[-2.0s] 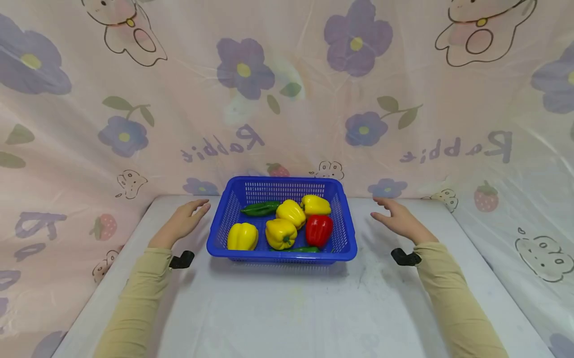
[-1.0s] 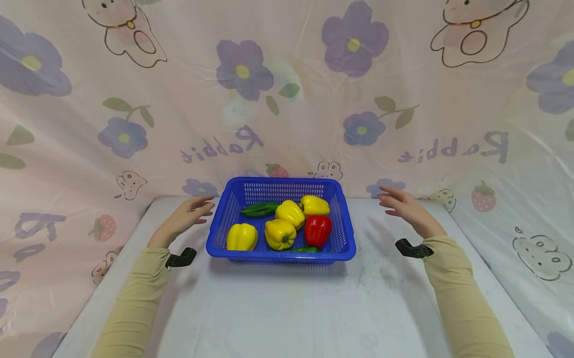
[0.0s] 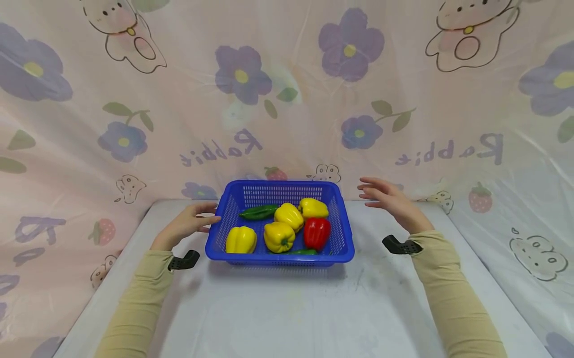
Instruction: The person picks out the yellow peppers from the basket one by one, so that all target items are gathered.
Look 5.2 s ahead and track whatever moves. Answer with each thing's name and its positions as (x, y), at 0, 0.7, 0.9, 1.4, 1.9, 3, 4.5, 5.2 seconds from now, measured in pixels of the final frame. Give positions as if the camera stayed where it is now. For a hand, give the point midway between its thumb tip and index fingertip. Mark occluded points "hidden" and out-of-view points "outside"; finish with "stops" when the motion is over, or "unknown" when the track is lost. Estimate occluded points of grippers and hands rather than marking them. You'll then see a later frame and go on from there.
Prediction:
right hand: (366, 185) (336, 183) (323, 186) (298, 194) (277, 202) (245, 216) (240, 230) (241, 232)

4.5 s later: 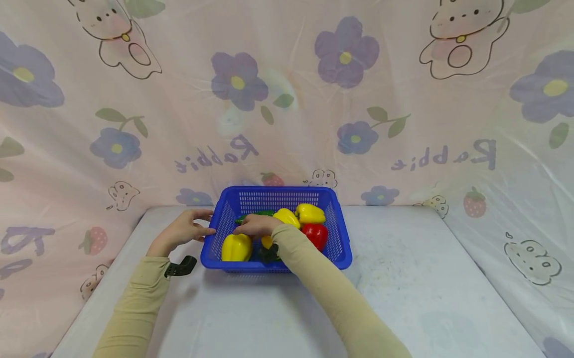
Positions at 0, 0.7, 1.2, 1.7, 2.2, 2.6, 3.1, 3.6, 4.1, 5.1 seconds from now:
yellow bell pepper: (236, 249) (236, 249) (236, 249) (235, 248) (235, 248) (236, 248) (239, 244) (249, 236) (269, 222) (334, 197)
right hand: (236, 237) (237, 239) (237, 237) (235, 240) (237, 240) (238, 240) (243, 237) (254, 228) (275, 212) (344, 189)

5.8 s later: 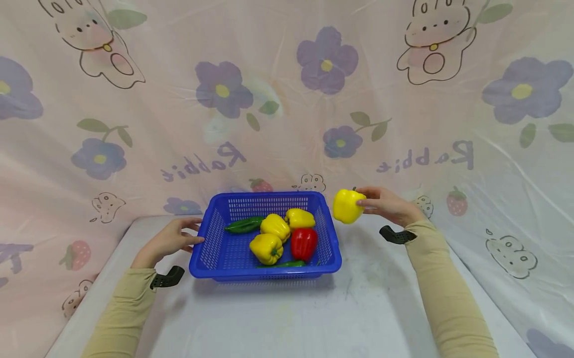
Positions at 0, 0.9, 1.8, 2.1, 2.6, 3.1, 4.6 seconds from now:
yellow bell pepper: (348, 206) (349, 225) stops
right hand: (357, 198) (359, 218) (357, 219) (358, 217) (360, 216) (365, 217) (356, 187)

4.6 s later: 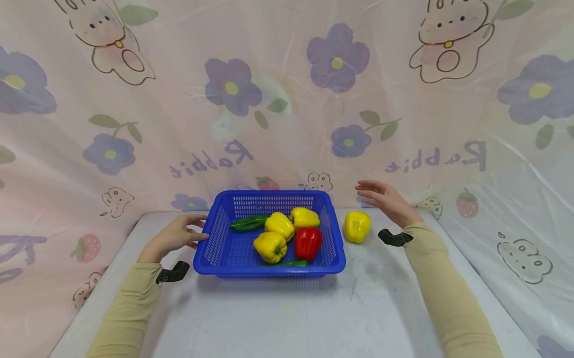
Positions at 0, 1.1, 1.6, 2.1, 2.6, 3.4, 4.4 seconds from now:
right hand: (364, 187) (303, 198) (288, 211) (281, 223) (277, 233) (268, 239) (264, 244)

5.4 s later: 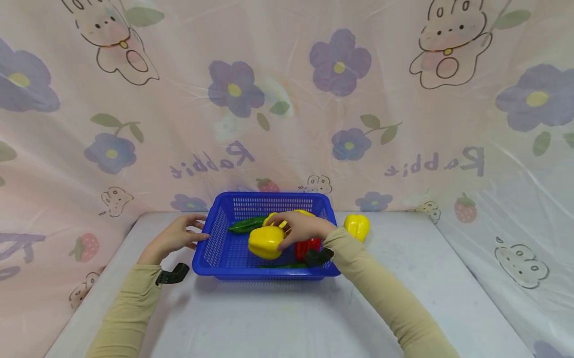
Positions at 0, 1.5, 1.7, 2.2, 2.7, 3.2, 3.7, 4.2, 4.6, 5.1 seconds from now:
yellow bell pepper: (266, 243) (343, 211) (354, 211) (370, 216) (381, 223) (387, 229) (390, 235) (389, 235) (388, 231) (386, 230)
right hand: (274, 239) (353, 211) (363, 211) (379, 216) (390, 223) (396, 229) (400, 234) (398, 234) (397, 231) (395, 228)

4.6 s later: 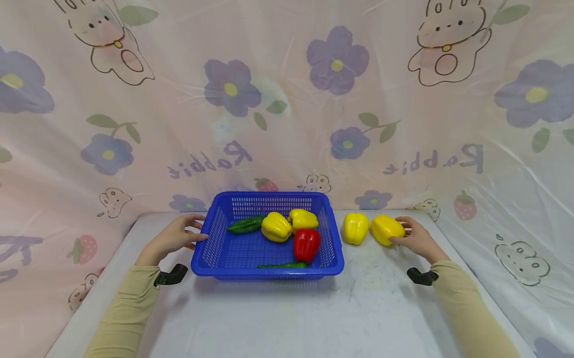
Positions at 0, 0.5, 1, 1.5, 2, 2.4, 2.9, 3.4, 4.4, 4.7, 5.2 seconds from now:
right hand: (396, 229) (395, 227) (393, 225) (393, 224) (399, 216) (397, 206) (384, 197) (366, 193) (319, 196) (307, 200) (292, 206)

